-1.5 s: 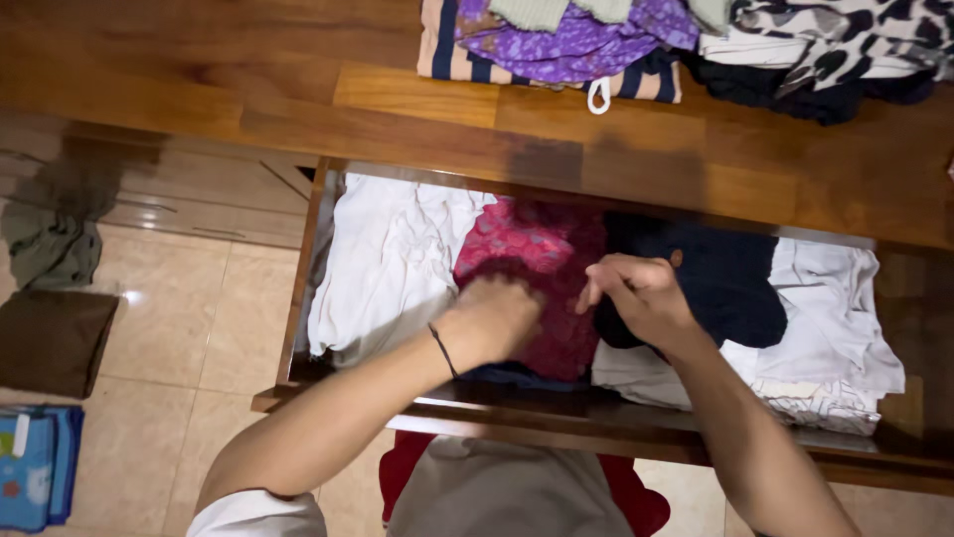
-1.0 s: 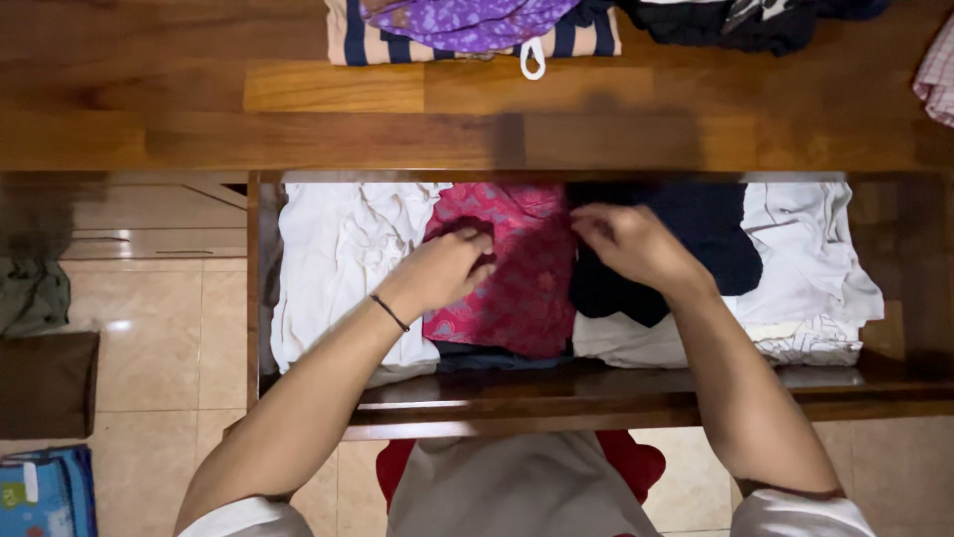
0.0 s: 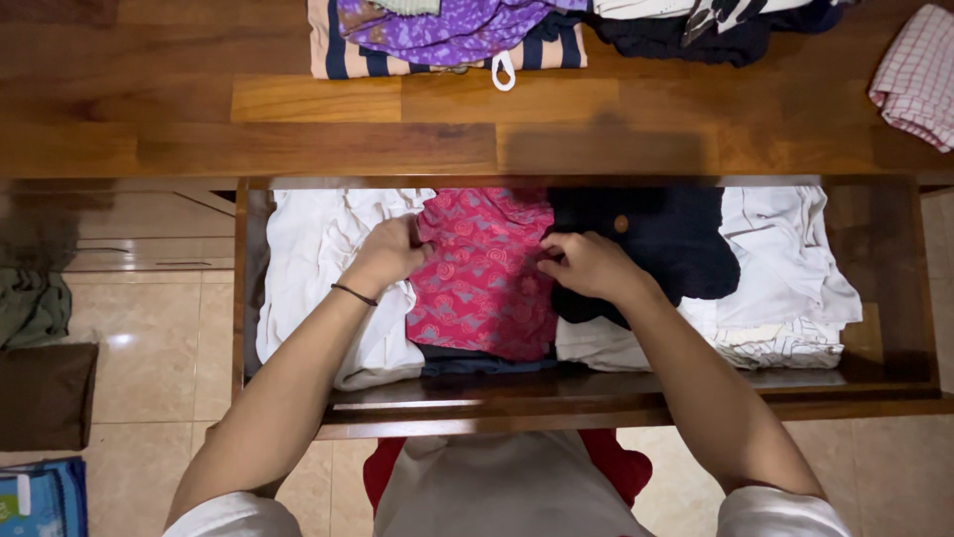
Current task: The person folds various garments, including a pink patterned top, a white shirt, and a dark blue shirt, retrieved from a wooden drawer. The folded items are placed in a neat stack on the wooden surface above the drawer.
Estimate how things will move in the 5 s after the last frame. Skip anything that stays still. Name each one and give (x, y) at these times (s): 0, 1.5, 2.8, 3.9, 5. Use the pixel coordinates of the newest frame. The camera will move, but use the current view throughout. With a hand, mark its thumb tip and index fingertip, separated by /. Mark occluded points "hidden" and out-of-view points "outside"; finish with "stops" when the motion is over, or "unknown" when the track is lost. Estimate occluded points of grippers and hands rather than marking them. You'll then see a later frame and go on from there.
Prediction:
pink patterned top: (483, 272) (488, 238) (465, 239) (470, 253) (519, 219)
left hand: (434, 247)/(421, 235) (464, 238)/(450, 241) (450, 276)/(471, 248) (403, 189)/(417, 171) (403, 205)/(395, 175)
right hand: (541, 267)/(545, 248) (479, 315)/(491, 242) (500, 289)/(498, 273) (545, 236)/(542, 198) (571, 219)/(588, 175)

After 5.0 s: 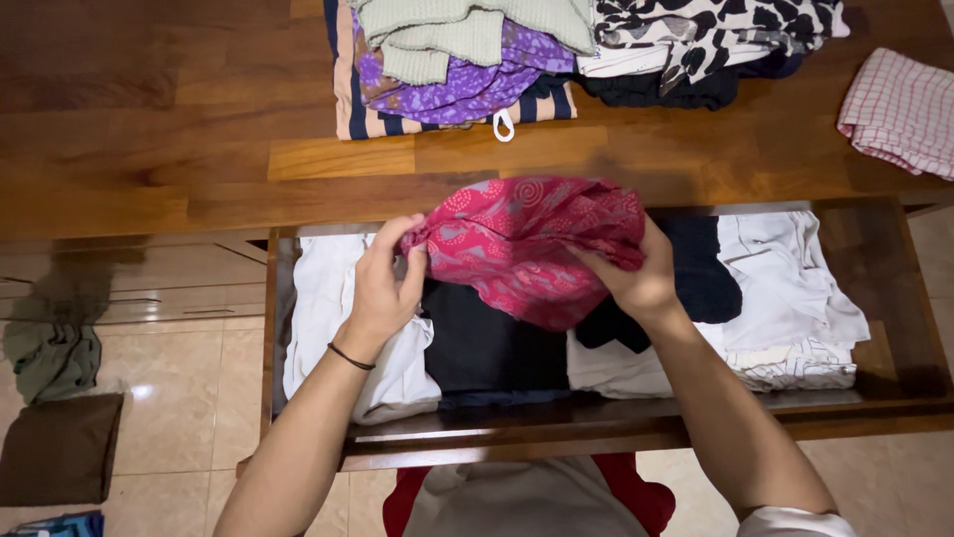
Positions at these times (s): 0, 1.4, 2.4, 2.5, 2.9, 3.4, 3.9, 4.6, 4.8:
pink patterned top: (529, 246) (508, 267) (492, 279) (493, 279) (472, 285) (466, 296) (484, 294) (516, 303) (505, 308)
left hand: (422, 242)/(415, 216) (415, 267)/(403, 259) (404, 271)/(390, 273) (398, 266)/(383, 267) (379, 267)/(365, 267) (355, 262)/(342, 267) (387, 278)/(354, 268) (423, 257)/(425, 235) (421, 266)/(416, 243)
right hand: (575, 250)/(588, 211) (571, 261)/(581, 212) (558, 290)/(545, 267) (557, 290)/(551, 266) (537, 301)/(539, 267) (553, 308)/(561, 285) (592, 275)/(610, 259) (608, 316)/(594, 289) (613, 285)/(595, 242)

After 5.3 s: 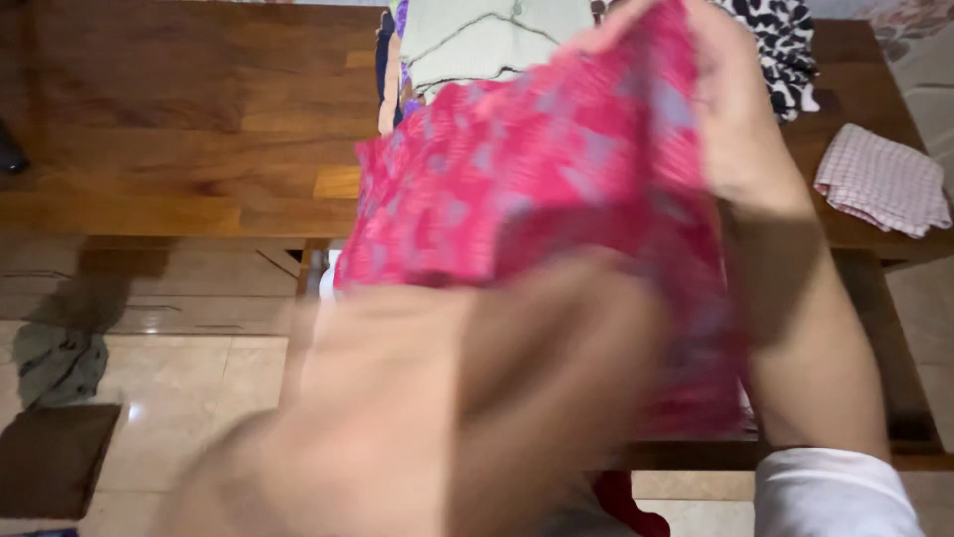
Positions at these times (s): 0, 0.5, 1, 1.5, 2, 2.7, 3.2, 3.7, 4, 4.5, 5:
pink patterned top: (552, 194) (747, 263) (772, 317) (558, 322) (507, 324) (573, 327) (589, 325) (581, 331) (581, 332) (583, 327) (615, 317)
left hand: (538, 344)/(544, 292) (848, 377)/(855, 347) (679, 304)/(681, 257) (508, 328)/(519, 303) (476, 298)/(488, 276) (501, 295)/(498, 285) (488, 288)/(490, 261) (508, 294)/(510, 264) (499, 300)/(517, 278) (545, 280)/(536, 276) (620, 398)/(623, 353)
right hand: (615, 91)/(612, 61) (823, 202)/(792, 206) (824, 229)/(787, 264) (631, 297)/(637, 294) (570, 282)/(568, 264) (648, 308)/(640, 285) (688, 290)/(693, 269) (603, 306)/(597, 280) (604, 301)/(602, 276) (584, 319)/(576, 293) (672, 295)/(693, 286)

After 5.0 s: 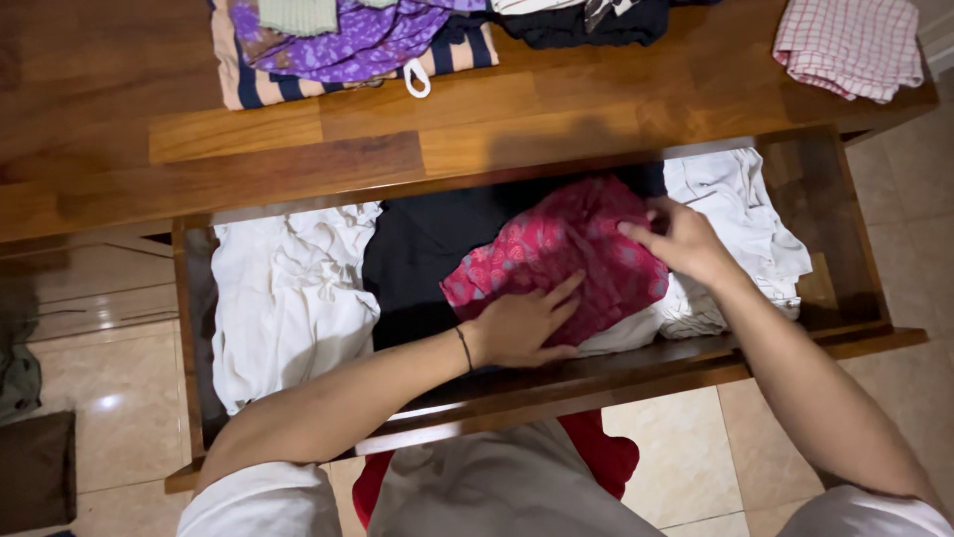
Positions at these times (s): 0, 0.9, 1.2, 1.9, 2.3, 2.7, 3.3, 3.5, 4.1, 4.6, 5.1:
pink patterned top: (563, 261) (555, 277) (562, 270) (571, 270) (577, 279) (576, 295) (501, 293) (499, 282) (459, 285) (422, 257) (477, 279)
left hand: (572, 352)/(573, 301) (526, 217)/(513, 214) (517, 251)/(501, 232) (542, 245)/(548, 234) (580, 260)/(574, 251) (589, 297)/(589, 288) (465, 279)/(477, 267) (447, 270)/(455, 249) (421, 293)/(426, 260) (340, 249)/(344, 201) (383, 290)/(350, 281)
right hand: (625, 228)/(647, 213) (585, 231)/(595, 225) (620, 235)/(627, 221) (645, 272)/(662, 266) (642, 266)/(670, 201) (623, 308)/(608, 266) (569, 309)/(556, 282) (560, 299)/(553, 261) (516, 311)/(506, 267) (490, 263)/(489, 207) (547, 282)/(568, 232)

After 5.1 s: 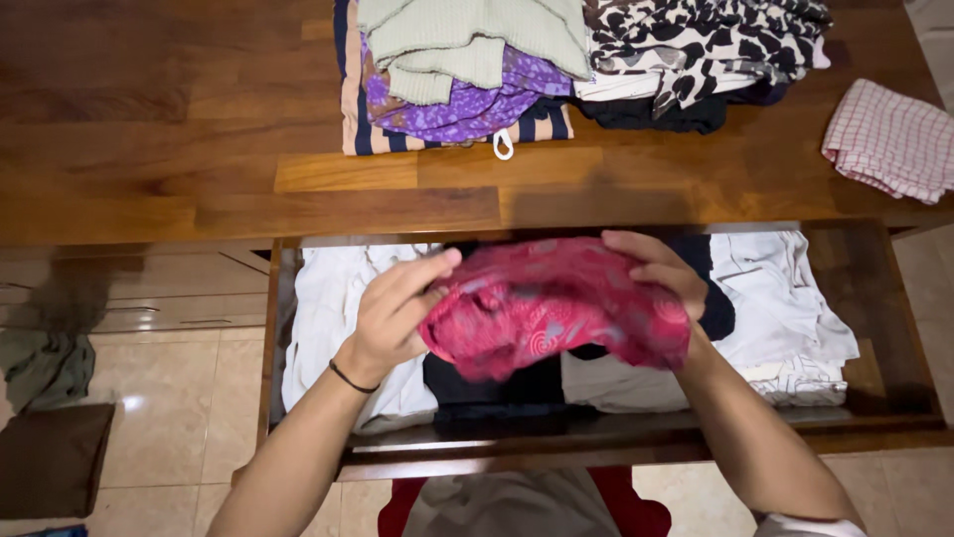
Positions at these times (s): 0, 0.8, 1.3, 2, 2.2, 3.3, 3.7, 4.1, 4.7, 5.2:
pink patterned top: (549, 304) (539, 260) (587, 247) (649, 204) (646, 215) (692, 278) (678, 228) (769, 31) outside outside
left hand: (463, 306)/(437, 295) (446, 274)/(447, 256) (500, 234)/(505, 218) (580, 164)/(586, 163) (610, 172)/(612, 157) (595, 283)/(589, 270) (581, 217)/(580, 202) outside outside outside
right hand: (610, 313)/(634, 270) (611, 269)/(641, 221) (654, 232)/(654, 208) (711, 213)/(712, 184) (701, 249)/(705, 210) (773, 274)/(765, 230) (787, 220)/(779, 181) outside outside outside

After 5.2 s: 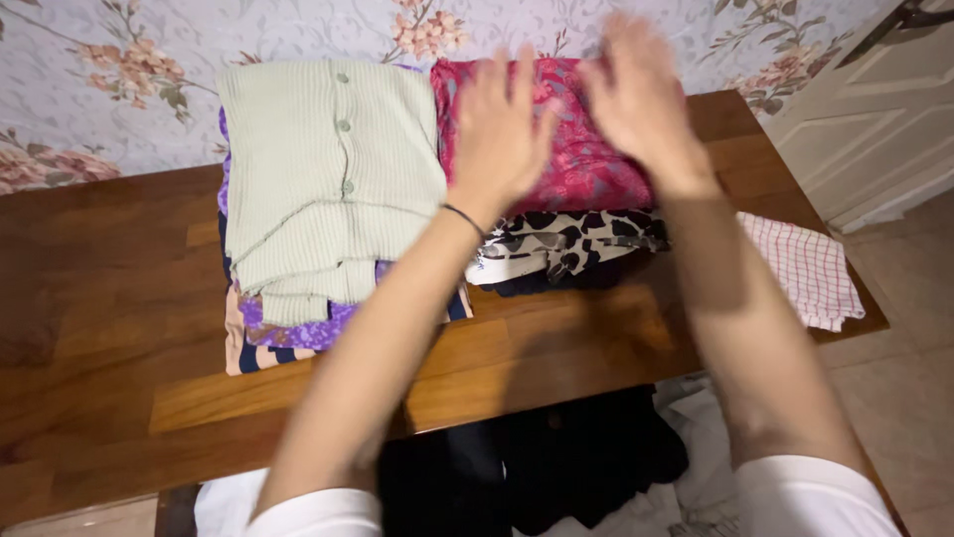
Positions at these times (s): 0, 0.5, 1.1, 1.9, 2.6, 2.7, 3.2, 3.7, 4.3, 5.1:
left hand: (556, 100)/(522, 42) (564, 140)/(520, 94) (582, 267)/(559, 231) outside (378, 471)/(365, 422) (377, 461)/(358, 413) (344, 459)/(336, 429) (328, 457)/(297, 398) (401, 513)/(395, 429) outside/(495, 501)
right hand: (595, 81)/(612, 65) (574, 108)/(582, 80) (626, 213)/(670, 162) (573, 345)/(576, 335) (529, 413)/(528, 415) (479, 457)/(487, 449) (478, 471)/(476, 442) (480, 480)/(472, 440) (475, 473)/(467, 448) (504, 469)/(489, 453)

